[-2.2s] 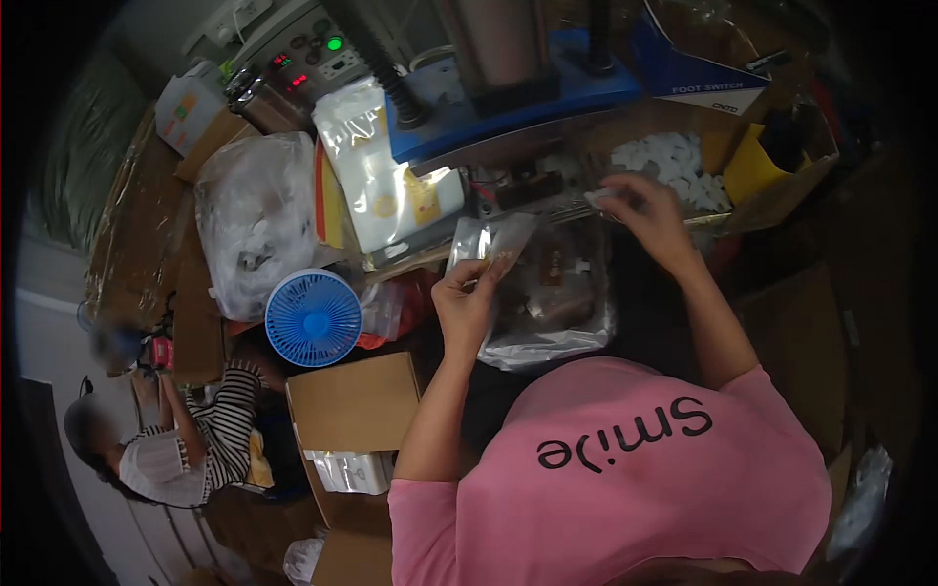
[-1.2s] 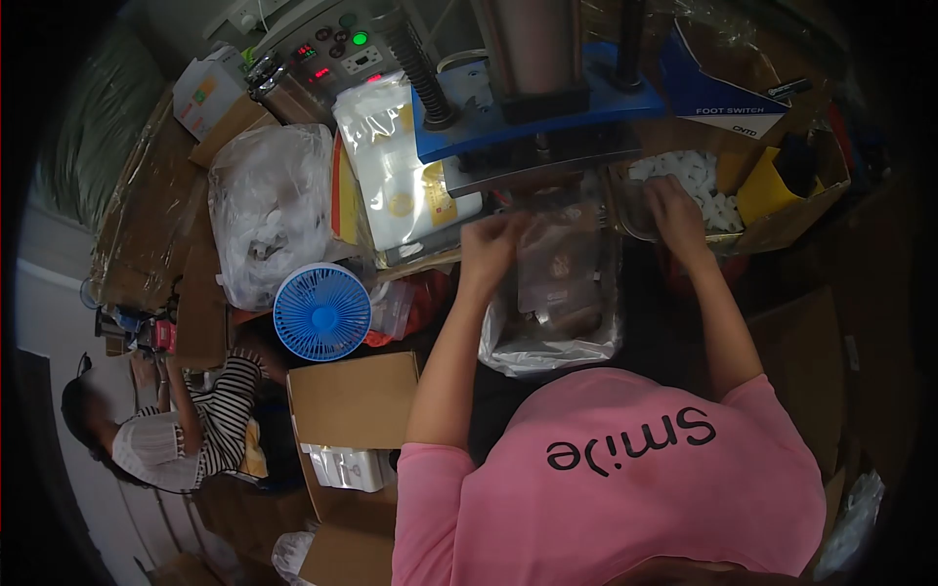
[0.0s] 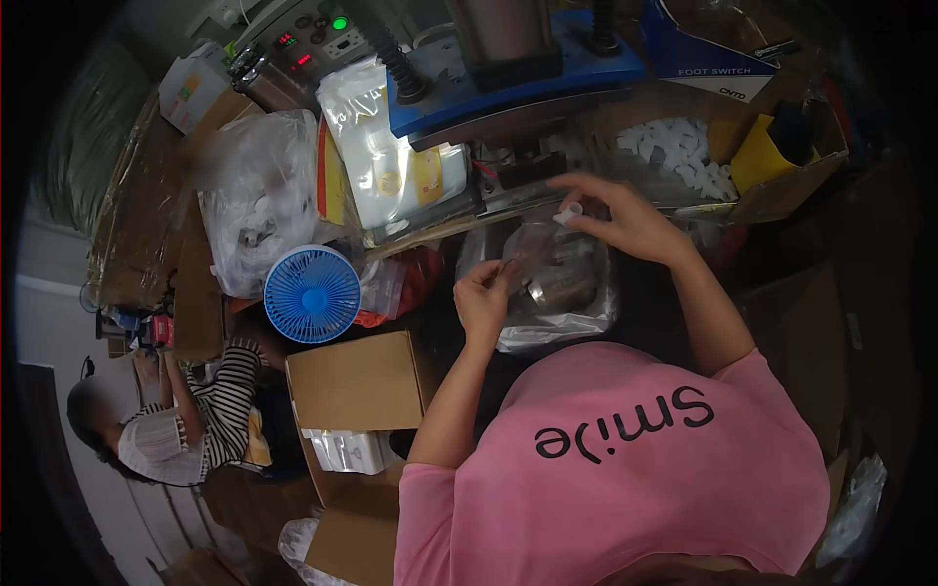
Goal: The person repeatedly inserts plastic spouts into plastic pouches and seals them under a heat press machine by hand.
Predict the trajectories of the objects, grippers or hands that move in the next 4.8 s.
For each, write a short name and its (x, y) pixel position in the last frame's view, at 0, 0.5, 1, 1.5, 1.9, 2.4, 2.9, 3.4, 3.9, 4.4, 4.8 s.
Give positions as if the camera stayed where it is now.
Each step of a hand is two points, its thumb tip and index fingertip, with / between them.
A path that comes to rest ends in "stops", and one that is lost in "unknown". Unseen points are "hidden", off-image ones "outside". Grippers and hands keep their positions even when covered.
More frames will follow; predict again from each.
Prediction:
clear printed plastic pouch: (533, 255) (545, 248) (552, 225) (540, 230) hidden hidden hidden hidden hidden hidden hidden
clear printed plastic pouch: hidden hidden hidden (412, 227) (518, 251) (550, 237) (545, 224) (545, 224) hidden hidden hidden
clear printed plastic pouch: hidden hidden hidden hidden hidden hidden hidden (448, 215) (551, 264) (558, 234) (547, 211)
white plastic spout: (567, 215) (541, 192) hidden hidden hidden hidden hidden hidden hidden hidden hidden
white plastic spout: hidden hidden hidden (654, 186) (587, 203) (535, 172) hidden hidden hidden hidden hidden
white plastic spout: hidden hidden hidden hidden hidden hidden (633, 192) (633, 176) (558, 227) hidden hidden
left hand: (510, 266)/(504, 266) (532, 250)/(532, 254) (521, 191)/(530, 196) (429, 238)/(425, 217) (522, 260)/(516, 258) (535, 227)/(538, 241) (475, 182)/(468, 176) (435, 239)/(438, 232) (540, 270)/(541, 277) (524, 191)/(532, 200) (438, 225)/(427, 207)
right hand: (573, 226)/(555, 195) (562, 203)/(551, 178) (637, 157)/(639, 149) (650, 147)/(644, 140) (591, 205)/(583, 191) (602, 188)/(604, 157) (636, 201)/(630, 190) (640, 179)/(639, 167) (568, 233)/(560, 213) (627, 154)/(624, 136) (634, 166)/(627, 144)

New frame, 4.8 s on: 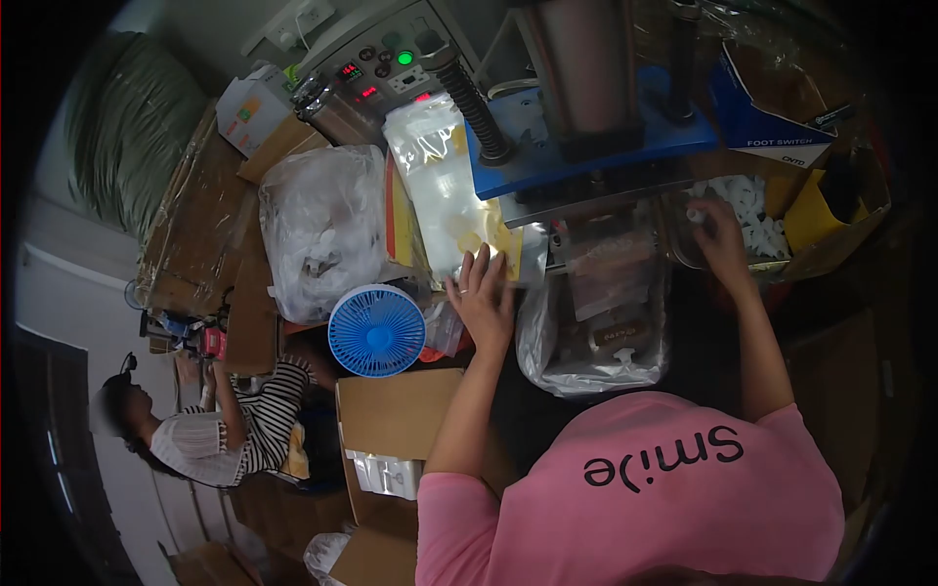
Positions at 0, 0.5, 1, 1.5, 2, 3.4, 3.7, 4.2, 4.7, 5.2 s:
clear printed plastic pouch: (495, 246) (606, 318) (626, 296) (619, 286) (619, 286) hidden hidden hidden hidden hidden
clear printed plastic pouch: hidden hidden hidden (484, 230) (595, 296) (616, 286) hidden hidden hidden hidden
clear printed plastic pouch: hidden hidden hidden hidden hidden (546, 282) (609, 314) (623, 293) (604, 281) hidden
clear printed plastic pouch: hidden hidden hidden hidden hidden hidden hidden hidden (482, 269) (589, 326)
white plastic spout: (696, 214) (628, 290) (601, 213) (605, 228) (610, 245) hidden hidden hidden hidden hidden
white plastic spout: hidden hidden hidden hidden hidden (665, 242) (615, 286) hidden hidden hidden
white plastic spout: hidden hidden hidden hidden hidden hidden hidden hidden (704, 208) (616, 283)
left hand: (508, 276)/(497, 258) (583, 327)/(580, 322) (593, 260)/(597, 271) (523, 261)/(496, 235) (565, 318)/(562, 318) (540, 309)/(537, 309) (593, 329)/(592, 329) (595, 252)/(600, 266) (499, 290)/(495, 272) (590, 324)/(588, 321)
right hand: (695, 224)/(690, 202) (635, 289)/(631, 269) (716, 225)/(725, 202) (703, 220)/(703, 204) (643, 276)/(639, 258) (667, 252)/(668, 236) (625, 292)/(618, 269) (706, 209)/(709, 194) (705, 211)/(701, 197) (628, 291)/(623, 274)

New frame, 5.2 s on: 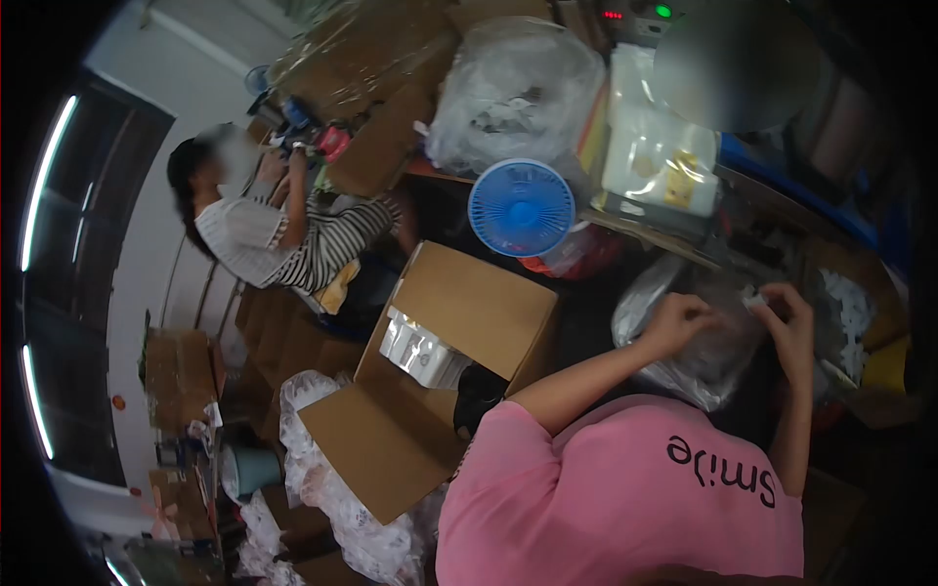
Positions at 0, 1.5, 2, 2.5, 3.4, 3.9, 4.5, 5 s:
clear printed plastic pouch: hidden (699, 252) (724, 324) (734, 312) (718, 317) hidden hidden hidden
clear printed plastic pouch: hidden hidden hidden hidden (668, 208) (732, 322) (746, 311) (733, 299)
white plastic spout: hidden (835, 306) (750, 304) (761, 244) hidden hidden hidden hidden
white plastic spout: hidden hidden hidden hidden (828, 315) (763, 312) (766, 238) hidden
left hand: (712, 319)/(709, 316) (691, 270)/(690, 267) (712, 322)/(707, 326) (742, 267)/(739, 277) (661, 222)/(664, 214) (716, 339)/(710, 334) (745, 278)/(739, 292) (686, 235)/(676, 196)
right hand: (759, 311)/(762, 296) (839, 308)/(840, 294) (758, 309)/(757, 290) (813, 312)/(820, 295) (829, 316)/(832, 309) (767, 317)/(766, 301) (826, 304)/(830, 288) (816, 304)/(819, 283)

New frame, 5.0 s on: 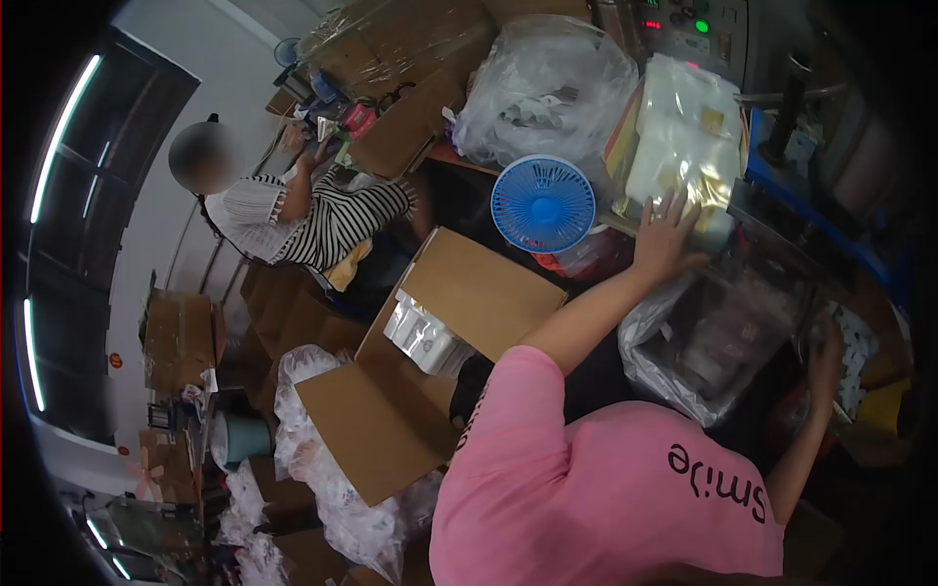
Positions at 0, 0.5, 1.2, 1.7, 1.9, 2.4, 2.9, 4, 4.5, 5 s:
clear printed plastic pouch: (686, 202) (714, 287) (758, 335) (742, 318) (742, 318) hidden hidden hidden hidden hidden
clear printed plastic pouch: hidden hidden hidden (691, 207) (680, 231) (722, 340) (755, 327) hidden hidden hidden
clear printed plastic pouch: hidden hidden hidden hidden hidden hidden hidden (688, 211) (683, 195) (679, 180)
white plastic spout: hidden (811, 323) (780, 265) hidden hidden hidden hidden hidden hidden hidden
white plastic spout: hidden hidden hidden hidden (825, 326) (751, 332) (778, 259) hidden hidden hidden
left hand: (703, 251)/(697, 211) (699, 301)/(703, 294) (759, 297)/(750, 311) (698, 255)/(700, 216) (676, 254)/(681, 239) (712, 348)/(707, 348) (760, 288)/(755, 299) (684, 255)/(686, 225) (691, 240)/(689, 218) (700, 230)/(695, 205)
right hand: (821, 335)/(826, 315) (810, 330)/(818, 319) (826, 335)/(834, 322) (823, 317)/(827, 304) (826, 330)/(828, 319) (756, 338)/(756, 325) (772, 381)/(768, 380) (778, 398)/(777, 374) (828, 327)/(833, 313) (826, 332)/(827, 330)

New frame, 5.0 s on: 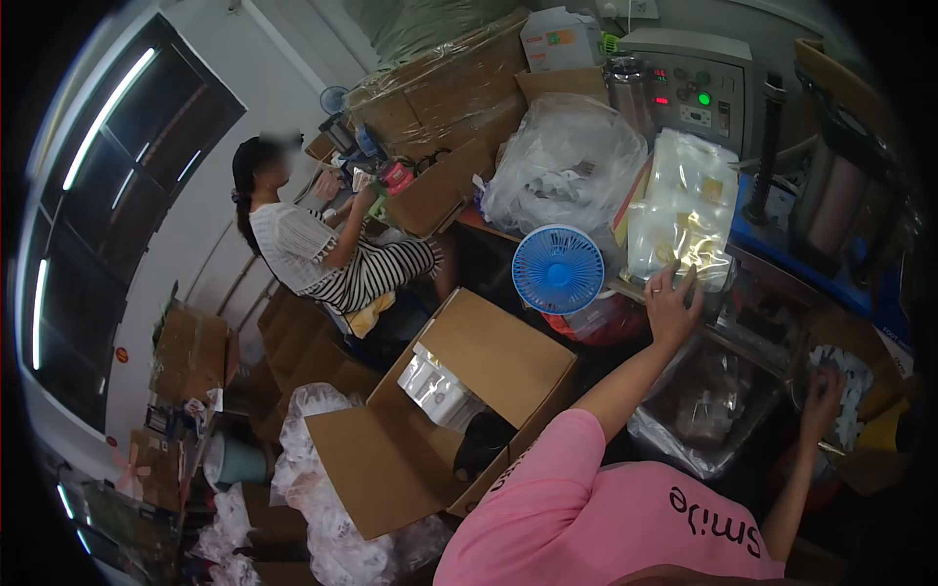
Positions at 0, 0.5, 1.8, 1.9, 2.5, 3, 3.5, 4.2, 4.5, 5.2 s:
clear printed plastic pouch: (680, 246) (675, 251) (685, 291) (705, 320) (733, 387) (744, 381) (745, 369) hidden hidden hidden
clear printed plastic pouch: hidden hidden hidden hidden hidden hidden (686, 290) (728, 399) (739, 378) (753, 356)
white plastic spout: hidden hidden (827, 384) (820, 379) (767, 357) hidden hidden hidden hidden hidden
white plastic spout: hidden hidden hidden hidden hidden (815, 357) (824, 371) (758, 376) (766, 328) hidden
left hand: (697, 290)/(692, 268) (695, 291)/(693, 267) (679, 309)/(683, 299) (698, 334)/(699, 331) (729, 382)/(725, 388) (750, 330)/(745, 342) (673, 317)/(684, 290) (713, 397)/(709, 398) (739, 366)/(732, 375) (694, 316)/(693, 272)
right hand: (819, 373)/(821, 371) (818, 374)/(820, 363) (819, 379)/(823, 372) (817, 379)/(823, 372) (764, 370)/(766, 360) (821, 354)/(828, 349) (818, 379)/(825, 361) (760, 380)/(764, 370) (795, 363)/(808, 345) (822, 382)/(828, 361)

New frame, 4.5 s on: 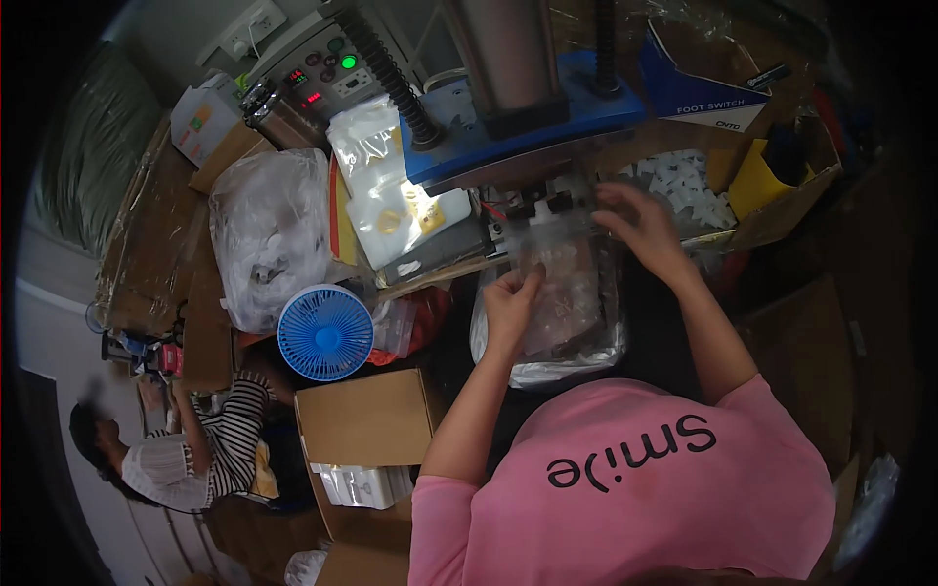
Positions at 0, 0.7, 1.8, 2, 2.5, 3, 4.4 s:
clear printed plastic pouch: (557, 275) (554, 245) hidden hidden hidden hidden hidden
clear printed plastic pouch: hidden (418, 220) (558, 269) (565, 272) (556, 248) hidden hidden
clear printed plastic pouch: hidden hidden hidden hidden (434, 252) (545, 291) (546, 277)
white plastic spout: hidden (631, 198) (534, 198) hidden hidden hidden hidden
white plastic spout: hidden hidden hidden hidden (637, 228) (596, 242) hidden
left hand: (543, 271)/(546, 281) (466, 263)/(431, 229) (537, 245)/(542, 256) (529, 232)/(536, 246) (438, 284)/(436, 265) (538, 299)/(534, 300) (458, 279)/(432, 248)
right hand: (599, 219)/(600, 190) (647, 202)/(638, 181) (619, 201)/(623, 182) (630, 219)/(632, 205) (639, 226)/(637, 222) (604, 245)/(598, 227) (631, 206)/(623, 191)

